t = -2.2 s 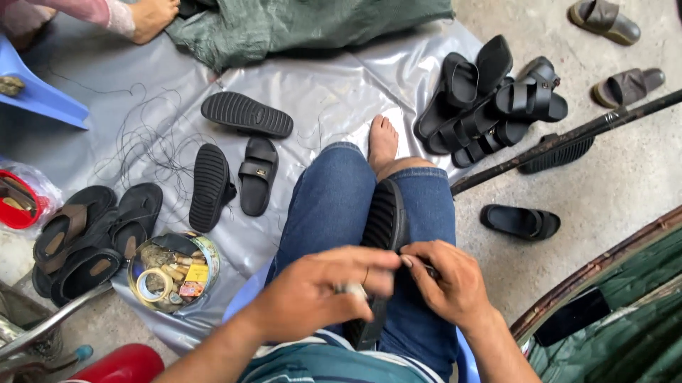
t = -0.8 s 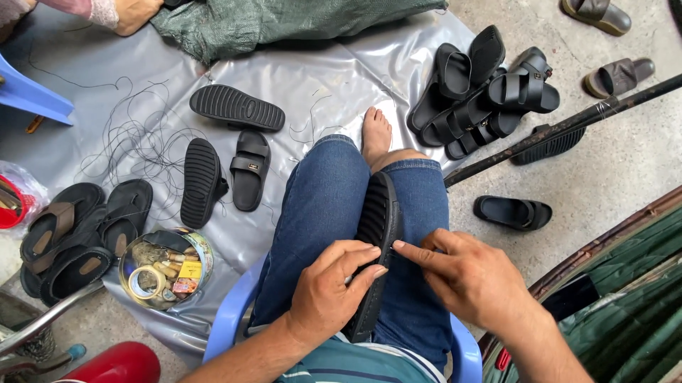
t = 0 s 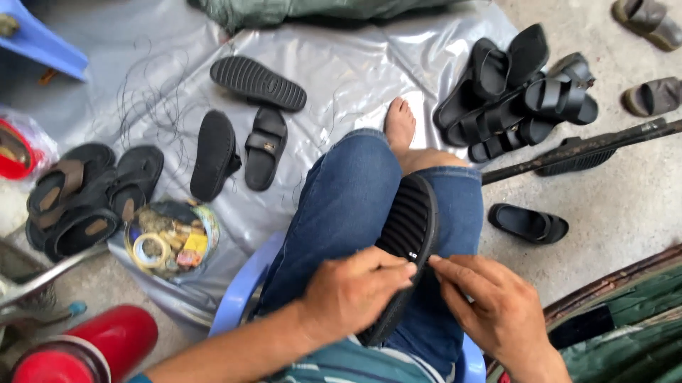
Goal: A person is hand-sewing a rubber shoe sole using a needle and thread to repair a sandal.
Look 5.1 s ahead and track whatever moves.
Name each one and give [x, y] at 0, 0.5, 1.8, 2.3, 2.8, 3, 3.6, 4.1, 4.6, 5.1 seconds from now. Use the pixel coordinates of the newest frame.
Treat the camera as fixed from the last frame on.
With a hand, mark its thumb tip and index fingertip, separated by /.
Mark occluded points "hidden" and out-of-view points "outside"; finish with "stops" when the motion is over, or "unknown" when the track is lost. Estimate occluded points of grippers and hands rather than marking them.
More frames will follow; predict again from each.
black rubber sandal: [403, 253] [400, 268] [402, 265] [396, 267] [392, 265] [391, 269] [398, 266] [400, 261] [401, 252] [395, 263]
metal sewing awl: [413, 256] hidden [429, 276] [446, 277] [452, 280] [449, 283] [423, 257] [422, 257] [420, 257] [413, 254]
thin black sewing thread: hidden hidden [420, 286] [419, 267] [385, 250] hidden hidden hidden hidden [379, 267]
left hand: [406, 283]/[410, 268] [405, 267]/[414, 263] [403, 289]/[409, 284] [371, 274]/[386, 244] [396, 307]/[406, 261] [377, 270]/[408, 251] [398, 278]/[398, 251] [405, 280]/[405, 260] [409, 283]/[411, 266] [369, 277]/[376, 278]
right hand: [444, 281]/[433, 261] [440, 286]/[429, 261] [422, 283]/[424, 275] [436, 282]/[439, 257] [429, 266]/[427, 262] [429, 269]/[427, 267] [455, 280]/[425, 253] [449, 287]/[422, 252] [441, 274]/[427, 259] [443, 279]/[432, 254]

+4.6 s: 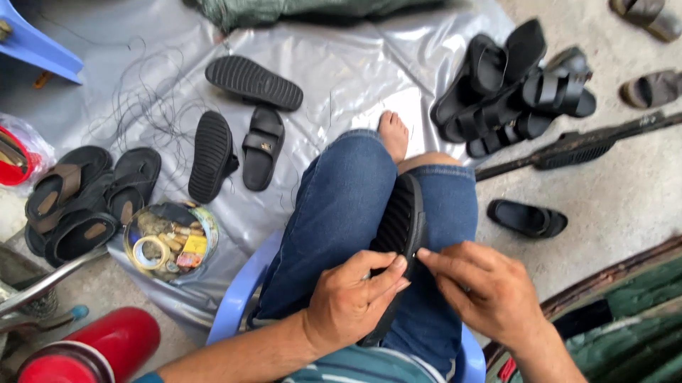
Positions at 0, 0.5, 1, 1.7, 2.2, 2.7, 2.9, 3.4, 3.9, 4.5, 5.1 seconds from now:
black rubber sandal: [396, 251] [391, 262] [395, 264] [393, 272] [394, 267] [390, 266] [393, 249] [389, 269] [393, 264] [393, 262] [395, 256]
metal sewing awl: [416, 255] [408, 253] [431, 262] [464, 276] [472, 288] [439, 268] [446, 262] [448, 269] [420, 252] stops
thin black sewing thread: hidden [374, 267] hidden hidden [414, 289] [412, 262] hidden hidden hidden hidden hidden
left hand: [404, 282]/[406, 266] [364, 277]/[372, 278] [386, 265]/[423, 242] [419, 263]/[424, 258] [387, 285]/[395, 282] [370, 279]/[379, 261] [365, 351]/[376, 362] [368, 260]/[391, 238] [395, 276]/[394, 249] [397, 274]/[399, 253] [404, 283]/[410, 267]
right hand: [436, 272]/[422, 257] [438, 277]/[427, 253] [432, 277]/[422, 250] [448, 293]/[455, 239] [441, 287]/[443, 291] [427, 268]/[425, 261] [424, 257]/[423, 251] [426, 270]/[424, 253] [455, 273]/[422, 248] [455, 273]/[419, 245] [444, 269]/[424, 255]

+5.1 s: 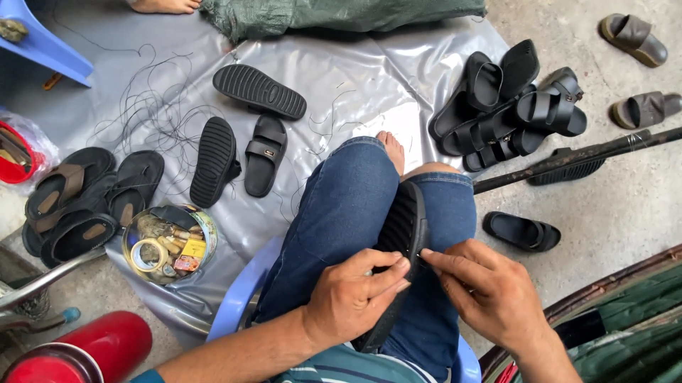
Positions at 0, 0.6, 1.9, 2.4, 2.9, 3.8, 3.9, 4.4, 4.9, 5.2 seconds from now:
black rubber sandal: [396, 255] [392, 247] [399, 270] [395, 268] [400, 274] [392, 281] [389, 277] [390, 263] [393, 251] [395, 252]
metal sewing awl: [419, 254] [409, 249] [440, 249] [449, 255] [458, 262] [429, 308] [423, 299] [440, 258] hidden hidden
thin black sewing thread: hidden hidden hidden [428, 263] [400, 246] [377, 279] [374, 269] hidden hidden hidden
left hand: [405, 282]/[411, 266] [397, 278]/[408, 279] [403, 271]/[411, 268] [379, 260]/[392, 233] [413, 297]/[418, 244] [383, 310]/[392, 266] [381, 304]/[388, 256] [334, 235]/[332, 214] [393, 271]/[393, 253] [394, 271]/[392, 253]
right hand: [443, 269]/[424, 256] [436, 276]/[426, 253] [434, 265]/[444, 282] [456, 266]/[463, 237] [436, 255]/[433, 252] [408, 295]/[407, 301] [405, 288]/[404, 296] [463, 288]/[440, 252] [445, 275]/[412, 247] [444, 276]/[411, 246]

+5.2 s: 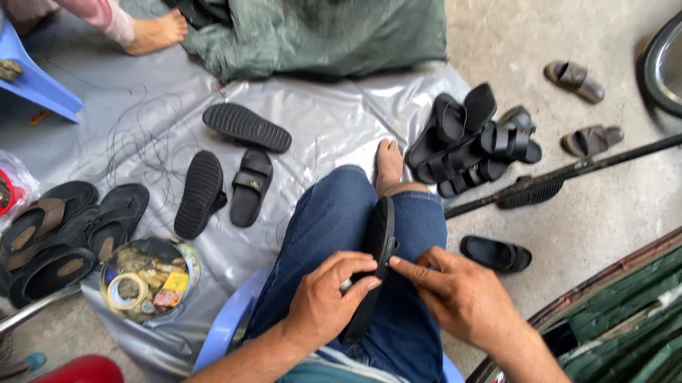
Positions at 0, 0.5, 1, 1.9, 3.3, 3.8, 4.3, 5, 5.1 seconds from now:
left hand: [376, 281]/[374, 264] [380, 283]/[381, 269] [371, 278]/[376, 267] [369, 267]/[409, 247] [359, 285]/[371, 250] [356, 312]/[376, 311] [364, 274]/[384, 250] [385, 282]/[380, 262] [384, 281]/[380, 259]
right hand: [422, 284]/[391, 257] [415, 286]/[394, 260] [404, 273]/[396, 260] [423, 298]/[402, 262] [430, 281]/[445, 249] [402, 267]/[400, 261] [409, 275]/[409, 268] [430, 278]/[398, 253] [430, 277]/[397, 252]

